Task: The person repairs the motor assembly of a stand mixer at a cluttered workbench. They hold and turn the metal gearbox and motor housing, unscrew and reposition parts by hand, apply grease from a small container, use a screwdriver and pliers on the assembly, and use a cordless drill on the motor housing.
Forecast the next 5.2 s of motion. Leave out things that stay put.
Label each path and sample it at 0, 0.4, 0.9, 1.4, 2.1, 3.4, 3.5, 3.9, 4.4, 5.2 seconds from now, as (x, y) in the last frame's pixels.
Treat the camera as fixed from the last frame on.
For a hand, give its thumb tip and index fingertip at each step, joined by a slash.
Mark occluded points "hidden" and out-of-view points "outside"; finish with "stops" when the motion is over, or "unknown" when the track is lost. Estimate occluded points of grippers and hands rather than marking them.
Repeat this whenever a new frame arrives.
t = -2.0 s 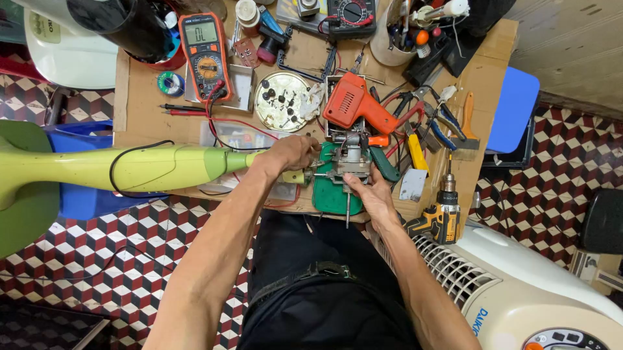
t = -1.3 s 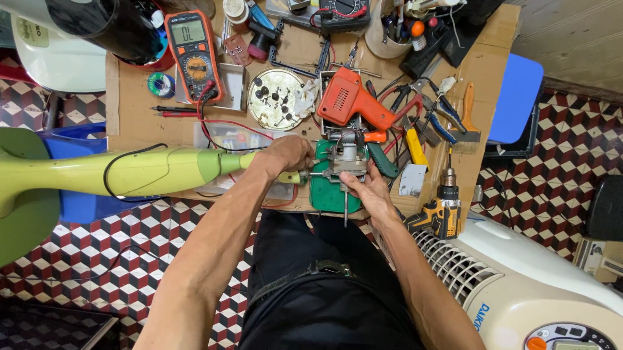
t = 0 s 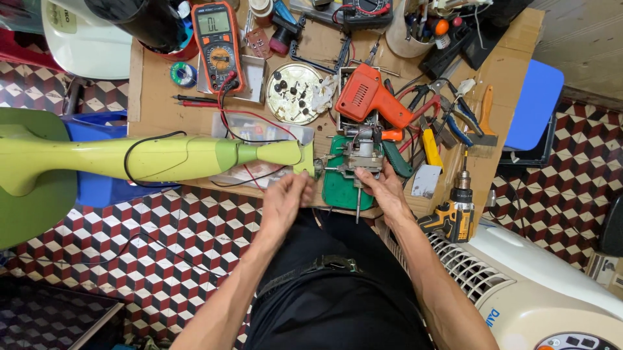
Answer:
left hand: (305, 176)/(311, 184) (325, 186)/(321, 180) (319, 182)/(324, 187) (322, 189)/(317, 174) (305, 185)/(308, 193) (316, 164)/(314, 164) (314, 163)/(311, 163) (307, 168)/(306, 166) (328, 197)/(322, 180) (321, 186)/(323, 182)
right hand: (358, 171)/(377, 154) (356, 173)/(372, 154) (359, 172)/(376, 156) (359, 174)/(370, 156) (357, 174)/(372, 155) (355, 159)/(361, 155) (359, 154)/(371, 151) (366, 162)/(365, 162) (369, 167)/(366, 168) (364, 168)/(367, 165)

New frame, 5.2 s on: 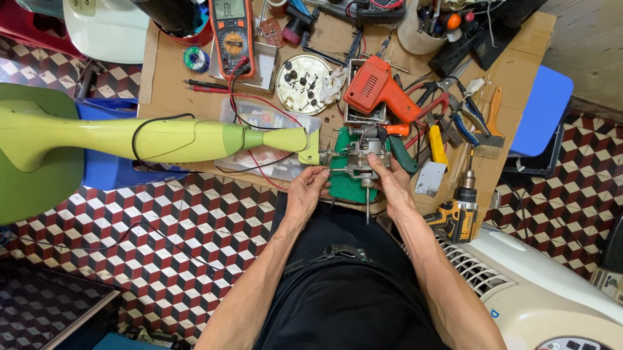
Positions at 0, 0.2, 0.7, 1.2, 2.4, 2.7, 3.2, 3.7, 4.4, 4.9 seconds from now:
left hand: (326, 174)/(328, 170) (326, 172)/(329, 169) (331, 171)/(334, 167) (349, 176)/(340, 162) (340, 154)/(346, 156) (340, 152)/(346, 154) (340, 151)/(343, 156) (344, 152)/(345, 150) (344, 150)/(345, 150) (342, 156)/(345, 154)
right hand: (370, 157)/(372, 155) (371, 158)/(370, 156) (372, 157)/(371, 154) (372, 158)/(369, 156) (382, 162)/(371, 160) stops

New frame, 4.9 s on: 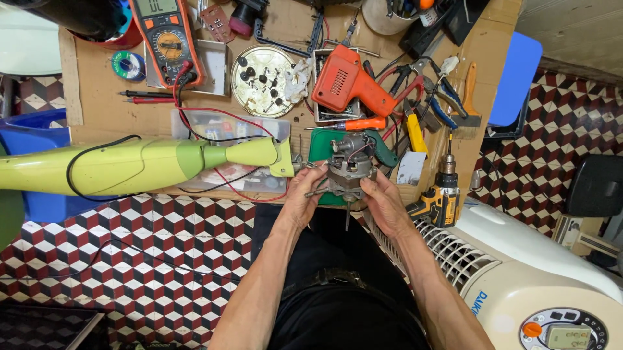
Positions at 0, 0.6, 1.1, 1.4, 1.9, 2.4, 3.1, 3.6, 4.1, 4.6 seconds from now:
grey metal motor and gearbox assembly with shaft: (350, 169) (351, 169) (349, 167) (351, 166) (330, 174) (330, 180) (333, 182) (341, 178) (351, 175) (355, 172)
left hand: (322, 168)/(325, 165) (324, 167)/(327, 161) (323, 167)/(326, 160) (305, 196)/(311, 193) (340, 204)/(304, 170) (330, 207)/(307, 174) (332, 207)/(311, 173) (336, 207)/(315, 170) (339, 193)/(336, 169) (341, 184)/(342, 164)
right hand: (364, 181)/(357, 164) (367, 174)/(357, 168) (363, 171)/(356, 166) (360, 180)/(367, 157) (335, 198)/(360, 160) (329, 206)/(355, 170) (333, 208)/(358, 173) (342, 202)/(363, 166) (366, 187)/(363, 163) (372, 182)/(361, 167)

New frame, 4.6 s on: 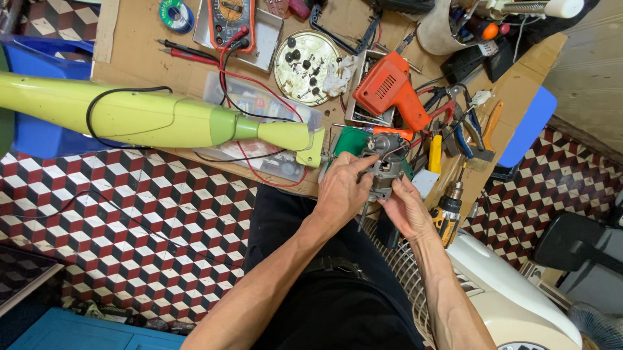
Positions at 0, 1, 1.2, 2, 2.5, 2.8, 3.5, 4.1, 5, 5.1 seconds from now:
grey metal motor and gearbox assembly with shaft: (384, 168) (312, 183) (316, 187) (322, 204) (312, 202) (318, 206) (313, 193) (315, 193) (319, 195) (320, 194)
left hand: (370, 177)/(375, 157) (326, 193)/(317, 178) (332, 208)/(307, 167) (321, 225)/(320, 178) (278, 209)/(289, 214) (289, 194)/(312, 191) (290, 175)/(304, 169) (291, 168)/(304, 166) (290, 171)/(313, 171) (290, 173)/(313, 171)
right hand: (396, 182)/(385, 165) (328, 239)/(329, 203) (359, 218)/(344, 213) (323, 197)/(318, 197) (324, 201)/(320, 201) (327, 200)/(321, 200) (323, 215)/(328, 182) (340, 184)/(334, 178) stops

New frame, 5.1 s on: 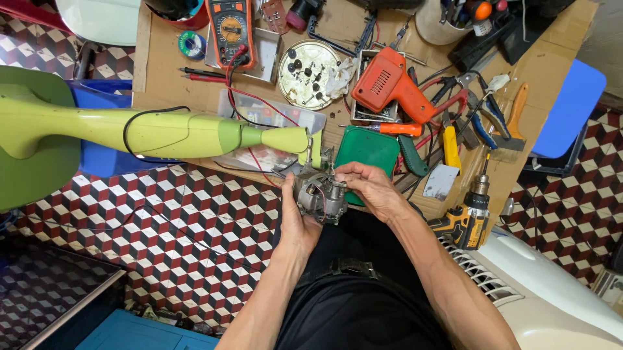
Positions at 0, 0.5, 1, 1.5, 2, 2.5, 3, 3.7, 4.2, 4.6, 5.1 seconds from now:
grey metal motor and gearbox assembly with shaft: (319, 194) (324, 195) (326, 192) (323, 190) (336, 181) (341, 180) (341, 180) (338, 178) (340, 180) (339, 180) (335, 183)
left hand: (287, 176)/(312, 173) (289, 176)/(310, 170) (293, 173)/(303, 171) (308, 182)/(300, 172) (346, 179)/(322, 172) (352, 187)/(318, 174) (351, 185)/(316, 169) (351, 184)/(316, 172) (351, 187)/(317, 173) (350, 189)/(316, 172) (346, 194)/(319, 170)
right hand: (339, 180)/(335, 176) (342, 174)/(340, 170) (348, 168)/(344, 170) (350, 169)/(349, 173) (356, 158)/(357, 160) (354, 155)/(359, 162) (355, 155)/(356, 158) (354, 155)/(356, 159) (355, 156)/(359, 160) (353, 156)/(358, 161) (356, 169)/(359, 169)

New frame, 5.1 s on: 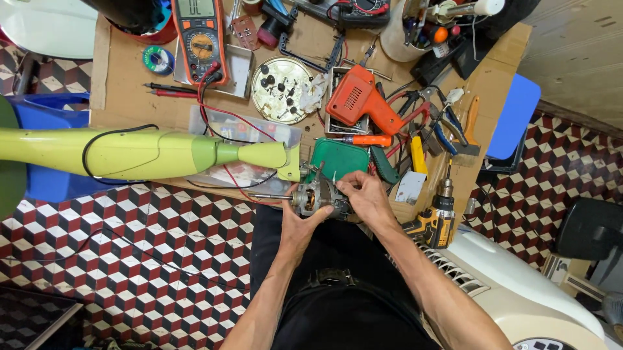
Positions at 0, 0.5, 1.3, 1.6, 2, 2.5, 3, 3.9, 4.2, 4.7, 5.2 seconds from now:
grey metal motor and gearbox assembly with shaft: (319, 198) (320, 199) (326, 200) (320, 200) (322, 198) (334, 195) (335, 196) (330, 187) (321, 182) (321, 190) (321, 190)
left hand: (331, 209)/(303, 185) (331, 209)/(303, 184) (299, 195)/(307, 180) (309, 195)/(306, 179) (313, 195)/(306, 178) (316, 177)/(316, 175) (319, 176)/(309, 179) (315, 169)/(304, 167) (291, 173)/(296, 173) (266, 194)/(270, 190) (234, 151)/(244, 157)
right hand: (339, 184)/(341, 184) (341, 182)/(337, 181) (345, 186)/(336, 184) (342, 188)/(334, 184) (336, 188)/(333, 181) (375, 164)/(350, 171) (470, 244)/(482, 230) (401, 212)/(398, 223) (402, 210)/(401, 219) (401, 210)/(400, 216) (374, 230)/(397, 209)

